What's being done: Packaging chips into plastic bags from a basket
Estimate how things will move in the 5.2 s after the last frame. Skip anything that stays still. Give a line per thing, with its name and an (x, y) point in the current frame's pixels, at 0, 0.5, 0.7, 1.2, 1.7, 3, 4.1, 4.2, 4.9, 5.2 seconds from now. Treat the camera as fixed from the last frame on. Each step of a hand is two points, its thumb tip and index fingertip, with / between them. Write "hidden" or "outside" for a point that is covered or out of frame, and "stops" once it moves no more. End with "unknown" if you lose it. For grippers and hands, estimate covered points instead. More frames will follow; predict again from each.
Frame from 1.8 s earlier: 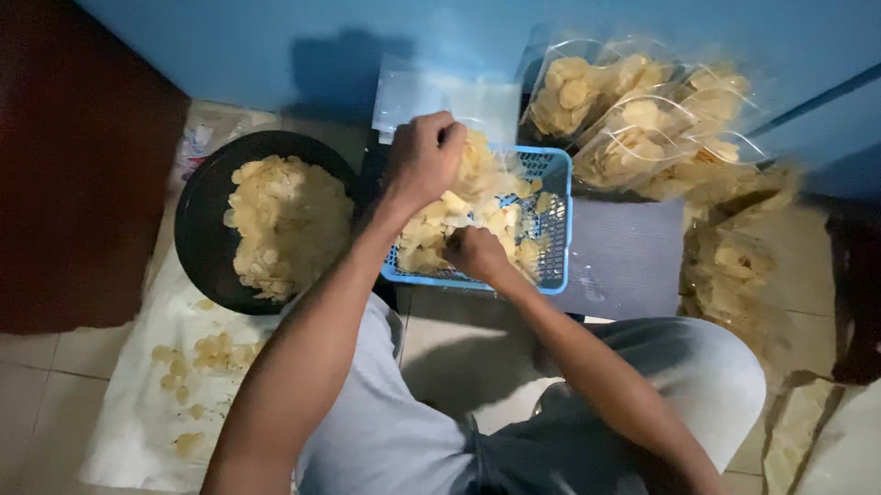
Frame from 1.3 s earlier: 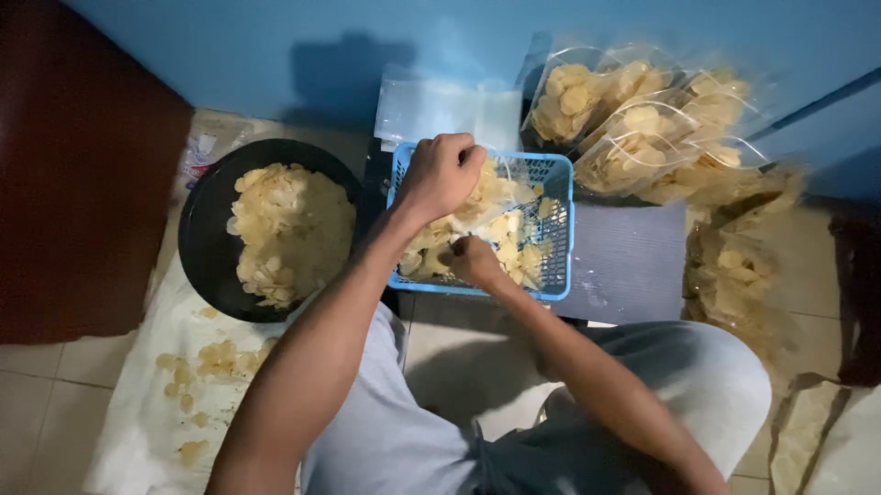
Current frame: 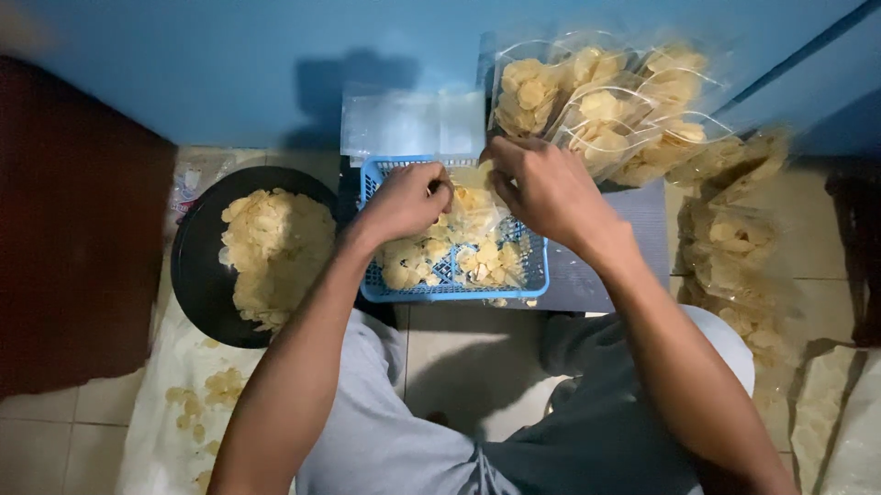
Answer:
clear zip bag of chips: (471, 209) (468, 209) (468, 208) (468, 214) (462, 213) (463, 201) (461, 204) (461, 205) (469, 191) (482, 189)
handful of chips: (479, 173) (473, 182) (470, 184) (469, 194) hidden hidden hidden hidden hidden hidden
left hand: (446, 190)/(448, 199) (447, 189)/(448, 203) (446, 191)/(451, 203) (445, 187)/(448, 204) (448, 189)/(443, 198) (446, 185)/(441, 196) (450, 192)/(442, 200) (448, 190)/(440, 197) (419, 137)/(411, 163) (432, 144)/(420, 181)
right hand: (498, 178)/(498, 171) (493, 187)/(480, 169) (488, 187)/(488, 170) (487, 198)/(502, 197) (478, 192)/(495, 195) (487, 225)/(496, 214) (473, 224)/(478, 203) (475, 226)/(480, 206) (506, 192)/(504, 199) (500, 177)/(496, 178)

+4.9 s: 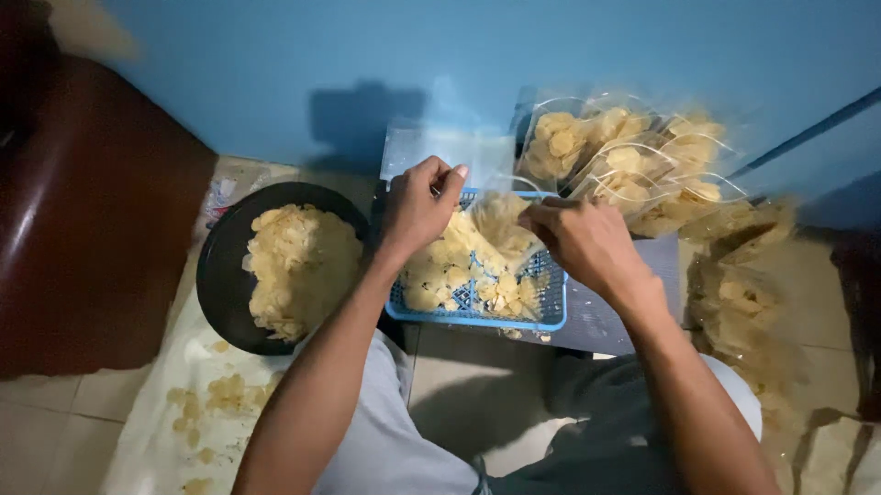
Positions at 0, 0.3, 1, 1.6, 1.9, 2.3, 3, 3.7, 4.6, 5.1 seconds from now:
clear zip bag of chips: (504, 223) (515, 223) (440, 201) (409, 212) (401, 214) (427, 215) (451, 227) (460, 231) (466, 226) (454, 234)
handful of chips: hidden hidden hidden hidden hidden (481, 243) (497, 193) (481, 205) hidden hidden
left hand: (464, 170)/(453, 193) (476, 177)/(460, 209) (424, 172)/(418, 192) (391, 184)/(383, 208) (382, 185)/(377, 211) (412, 192)/(400, 214) (439, 216)/(430, 229) (450, 222)/(439, 232) (457, 222)/(446, 233) (437, 199)/(434, 218)
right hand: (538, 228)/(535, 234) (533, 213)/(529, 214) (492, 246)/(478, 259) (418, 262)/(437, 229) (468, 273)/(454, 253) (478, 258)/(479, 243) (507, 189)/(504, 180) (487, 198)/(474, 190) (485, 212)/(491, 207) (474, 209)/(479, 214)

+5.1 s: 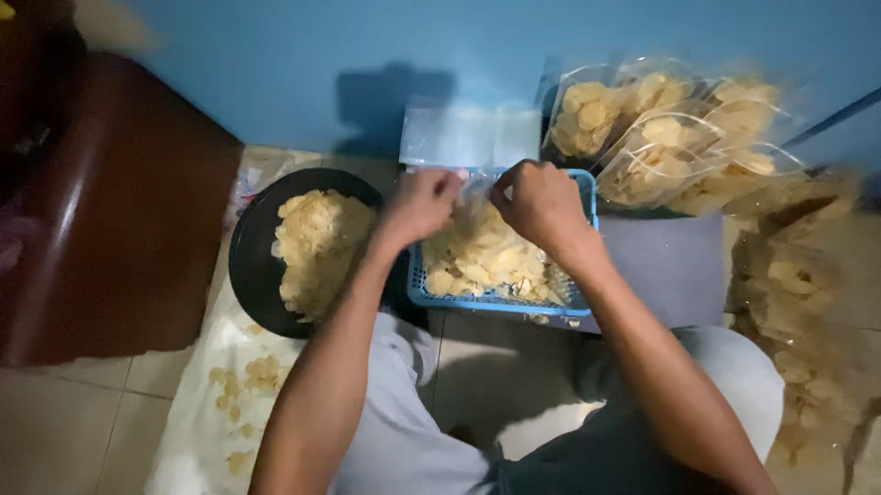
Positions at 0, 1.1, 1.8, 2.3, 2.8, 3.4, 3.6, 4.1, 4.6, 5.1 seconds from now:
clear zip bag of chips: (476, 220) (488, 230) (485, 239) (485, 229) (485, 221) (471, 227) stops
left hand: (458, 184)/(455, 204) (380, 228)/(376, 235) (470, 215)/(491, 214) (462, 204)/(452, 225) (466, 189)/(462, 214) (458, 212)/(454, 216) (454, 217)/(451, 225) (457, 215)/(453, 220) (458, 214)/(457, 220) (451, 211)/(451, 220)
right hand: (497, 193)/(503, 197) (505, 231)/(496, 186) (493, 250)/(488, 192) (505, 207)/(495, 182) (512, 205)/(504, 177) (499, 243)/(500, 227) (503, 259)/(510, 232) (520, 243)/(514, 235) (509, 268)/(506, 247) (518, 222)/(527, 217)

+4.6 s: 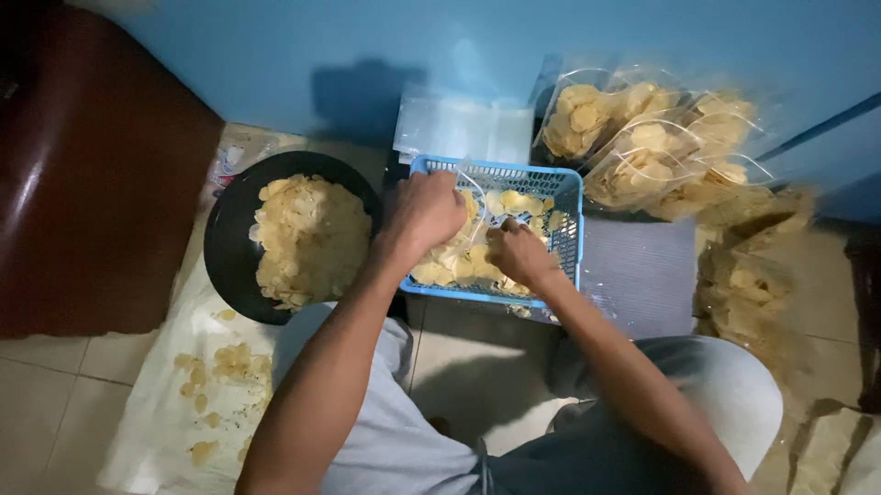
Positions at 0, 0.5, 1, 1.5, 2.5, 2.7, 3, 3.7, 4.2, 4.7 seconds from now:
clear zip bag of chips: (468, 209) (463, 209) (460, 214) (458, 212) (485, 193) (515, 182) (565, 184) (700, 239) (639, 260) (627, 240)
left hand: (453, 194)/(450, 202) (445, 191)/(444, 202) (444, 190)/(439, 204) (442, 188)/(437, 199) (477, 150)/(472, 169) (503, 144)/(500, 174) (506, 124)/(502, 161) (457, 138)/(441, 159) (433, 146)/(417, 160) (375, 183)/(367, 194)
right hand: (492, 258)/(490, 237) (505, 212)/(514, 208) (470, 186)/(473, 163) (483, 179)/(466, 169) (500, 184)/(495, 174) (536, 176)/(532, 172) (614, 169)/(615, 164) (764, 229)/(771, 222) (685, 282)/(692, 258) (664, 259)/(663, 265)

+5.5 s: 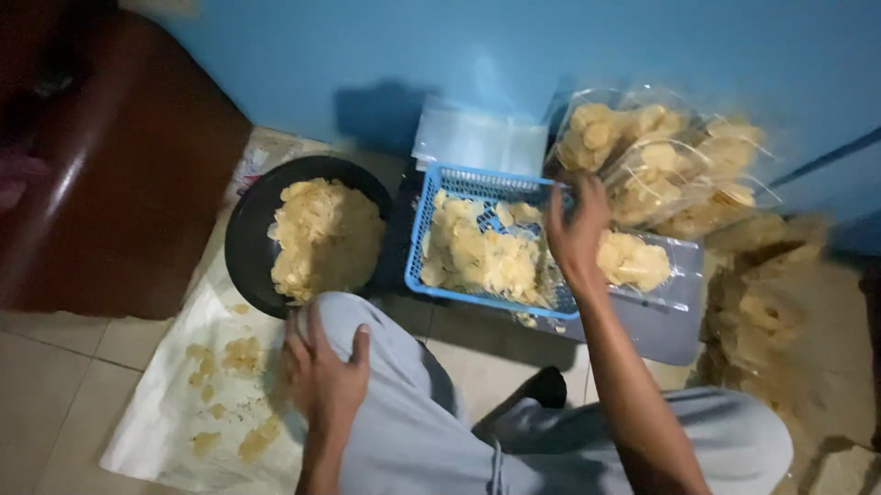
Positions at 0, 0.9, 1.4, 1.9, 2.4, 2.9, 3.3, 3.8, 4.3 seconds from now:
clear zip bag: hidden (517, 146) (509, 155) (512, 132) (547, 96) (542, 108) (529, 93) (546, 117) (554, 183)
left hand: (363, 330)/(312, 303) (378, 321)/(335, 295) (417, 292)/(402, 265) (540, 171)/(527, 170) (557, 144)/(558, 149) (520, 138)/(509, 152) (541, 161)/(539, 152) (564, 195)/(556, 186) (543, 239)/(599, 147)
right hand: (557, 184)/(558, 184) (537, 156)/(540, 149) (542, 182)/(543, 186) (520, 192)/(528, 188) (563, 149)/(582, 117) (573, 133)/(572, 141) (551, 144)/(539, 140) (564, 128)/(556, 119) (548, 167)/(520, 170)

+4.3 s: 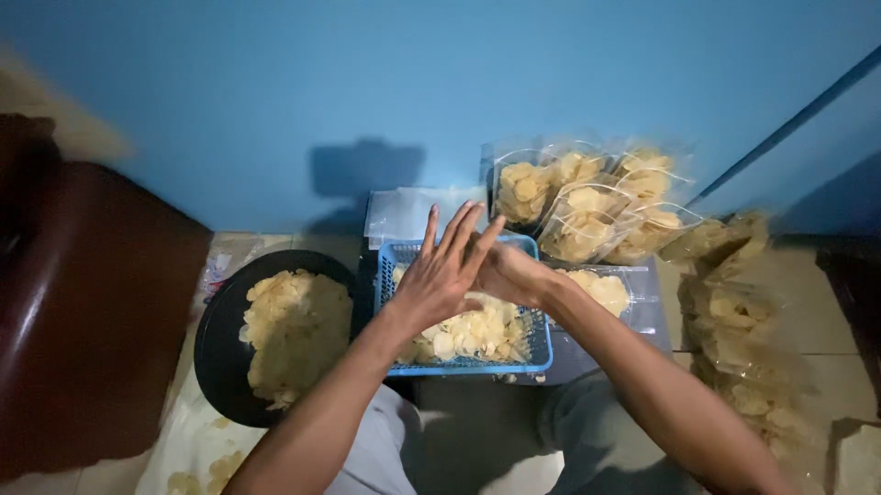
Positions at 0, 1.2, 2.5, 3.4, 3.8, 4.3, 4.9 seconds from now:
clear zip bag: (475, 254) (441, 228) (448, 267) (442, 266) (452, 272) (455, 275) (440, 247)
handful of chips: hidden hidden (502, 287) (497, 241) (473, 254) (471, 238) hidden
left hand: (480, 307)/(504, 218) (453, 264)/(414, 194) (442, 298)/(431, 226) (432, 299)/(422, 234) (440, 305)/(434, 244) (443, 307)/(436, 245) (442, 276)/(418, 214)
right hand: (464, 242)/(442, 246) (458, 319)/(477, 271) (497, 297)/(493, 282) (499, 249)/(507, 235) (479, 257)/(479, 248) (461, 247)/(465, 238) (492, 204)/(485, 211)

